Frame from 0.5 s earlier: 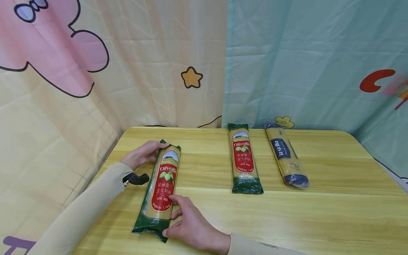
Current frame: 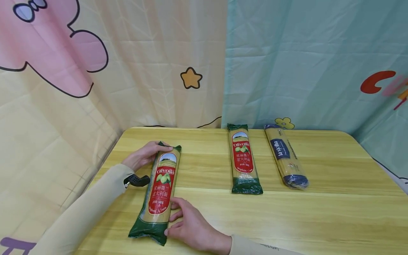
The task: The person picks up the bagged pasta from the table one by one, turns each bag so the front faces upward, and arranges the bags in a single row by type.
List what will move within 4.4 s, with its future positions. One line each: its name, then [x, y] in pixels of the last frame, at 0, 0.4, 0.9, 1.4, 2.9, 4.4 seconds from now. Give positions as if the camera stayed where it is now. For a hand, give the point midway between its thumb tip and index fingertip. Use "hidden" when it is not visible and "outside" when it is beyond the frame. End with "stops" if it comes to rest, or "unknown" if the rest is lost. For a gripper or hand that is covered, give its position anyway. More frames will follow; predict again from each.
green and red Olivoila spaghetti bag: [161, 191] [162, 188] [163, 187] [165, 188] [189, 163] [200, 159]
left hand: [169, 150] [167, 148] [166, 148] [169, 148] [185, 131] [193, 130]
right hand: [164, 218] [162, 219] [165, 219] [166, 225] [192, 193] [204, 185]

